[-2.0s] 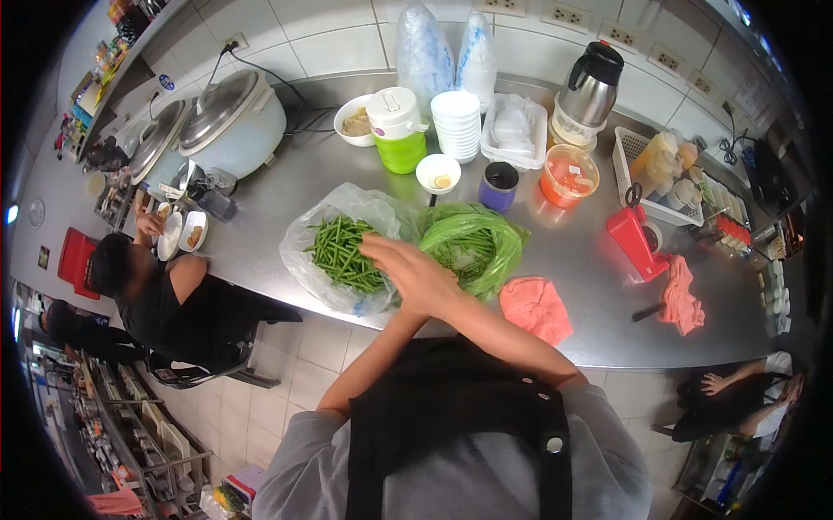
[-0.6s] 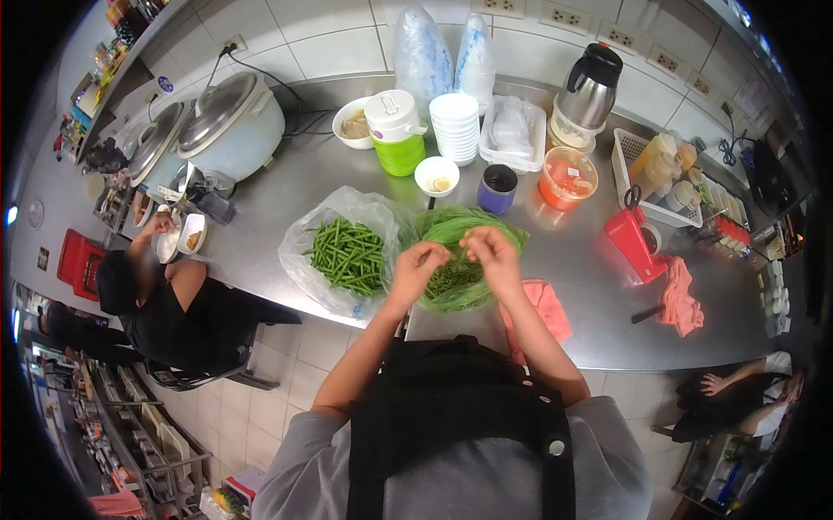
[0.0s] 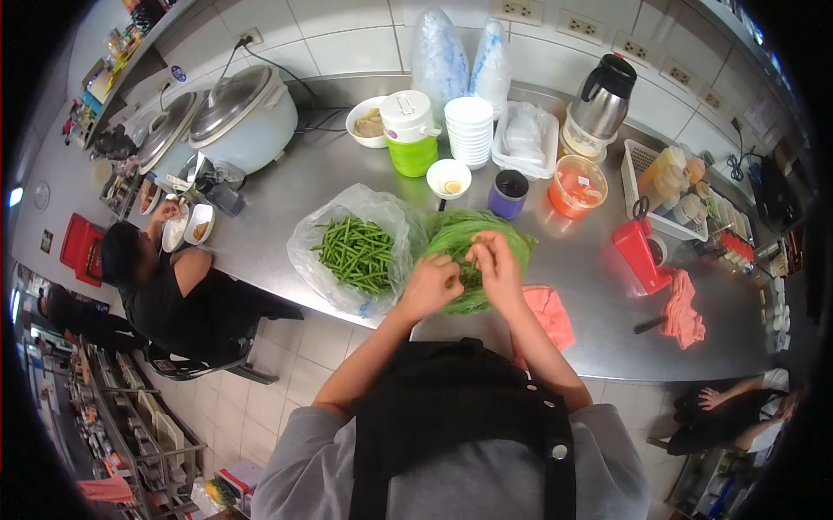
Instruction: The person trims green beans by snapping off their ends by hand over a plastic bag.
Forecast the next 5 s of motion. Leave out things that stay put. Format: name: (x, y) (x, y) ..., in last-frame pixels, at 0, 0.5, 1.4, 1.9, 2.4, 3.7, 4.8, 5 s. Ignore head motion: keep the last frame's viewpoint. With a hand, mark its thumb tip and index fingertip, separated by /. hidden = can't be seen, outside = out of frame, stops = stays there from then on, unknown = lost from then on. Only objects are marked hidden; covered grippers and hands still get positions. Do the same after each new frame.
green bean: hidden hidden (455, 257) (473, 251) hidden hidden hidden hidden
left hand: (459, 284)/(456, 277) (439, 280)/(443, 265) (443, 261)/(445, 261) (461, 270)/(470, 274) (456, 290)/(462, 277) (449, 251)/(456, 254) (428, 293)/(433, 284) (429, 285)/(438, 274)
right hand: (479, 246)/(478, 240) (449, 256)/(449, 253) (465, 258)/(465, 257) (481, 234)/(477, 232) (403, 294)/(386, 288) (490, 228)/(482, 225) (458, 260)/(456, 256) (480, 267)/(478, 265)

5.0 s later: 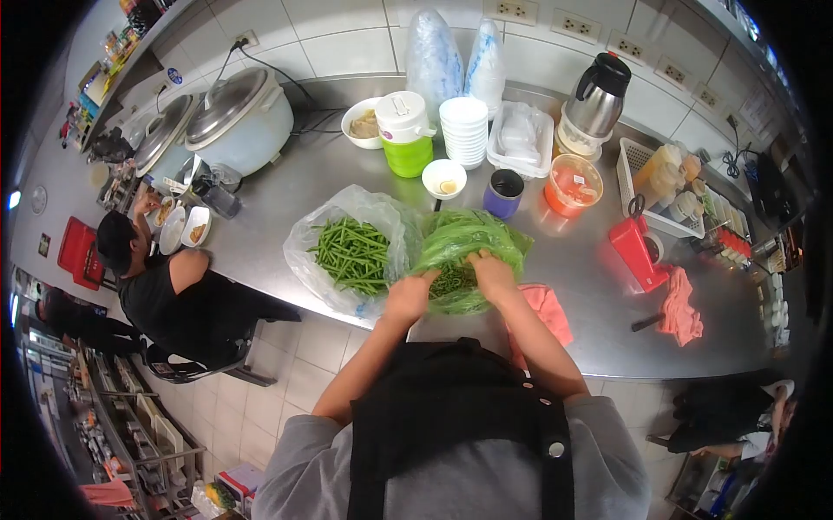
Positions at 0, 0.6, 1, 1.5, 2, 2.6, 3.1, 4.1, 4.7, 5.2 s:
green bean: hidden (464, 250) (480, 245) (449, 258) (471, 256) (446, 261) hidden hidden hidden hidden
left hand: (425, 285)/(434, 274) (447, 261)/(451, 252) (445, 271)/(448, 269) (442, 262)/(441, 259) (451, 270)/(456, 272) (449, 283)/(450, 275) (425, 273)/(438, 250) (455, 258)/(456, 256) (456, 270)/(452, 262) (446, 280)/(448, 267)
right hand: (476, 267)/(475, 265) (479, 232)/(476, 229) (502, 225)/(499, 222) (458, 263)/(456, 250) (482, 231)/(475, 231) (450, 254)/(448, 247) (467, 262)/(468, 262) (468, 262)/(468, 257) (463, 254)/(462, 250) (434, 259)/(429, 251)

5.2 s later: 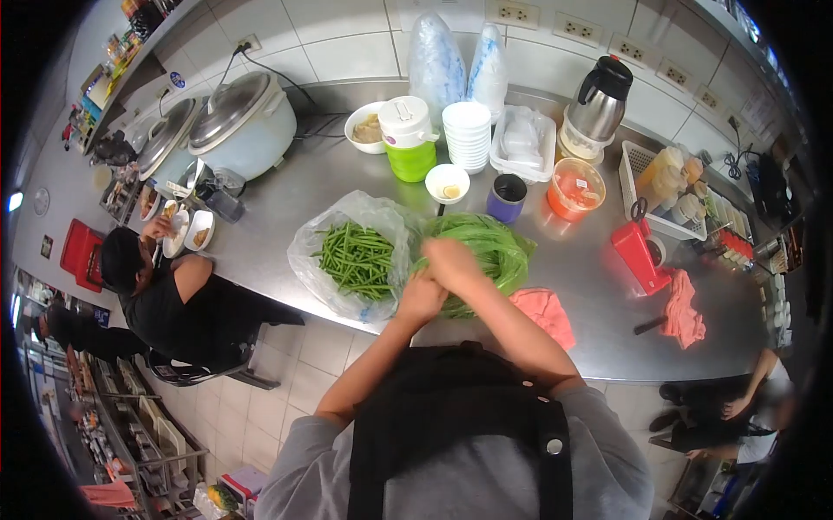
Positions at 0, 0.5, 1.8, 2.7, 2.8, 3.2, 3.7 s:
green bean: hidden hidden (478, 253) (373, 257) hidden hidden hidden
left hand: (449, 285)/(451, 272) (443, 269)/(454, 261) (463, 268)/(464, 271) (443, 280)/(443, 273) (438, 285)/(441, 276) (458, 277)/(466, 266) (450, 272)/(450, 267)
right hand: (438, 264)/(433, 256) (481, 269)/(480, 264) (485, 242)/(482, 236) (389, 260)/(375, 248) (427, 258)/(422, 249) (485, 278)/(484, 270) (472, 272)/(469, 264)

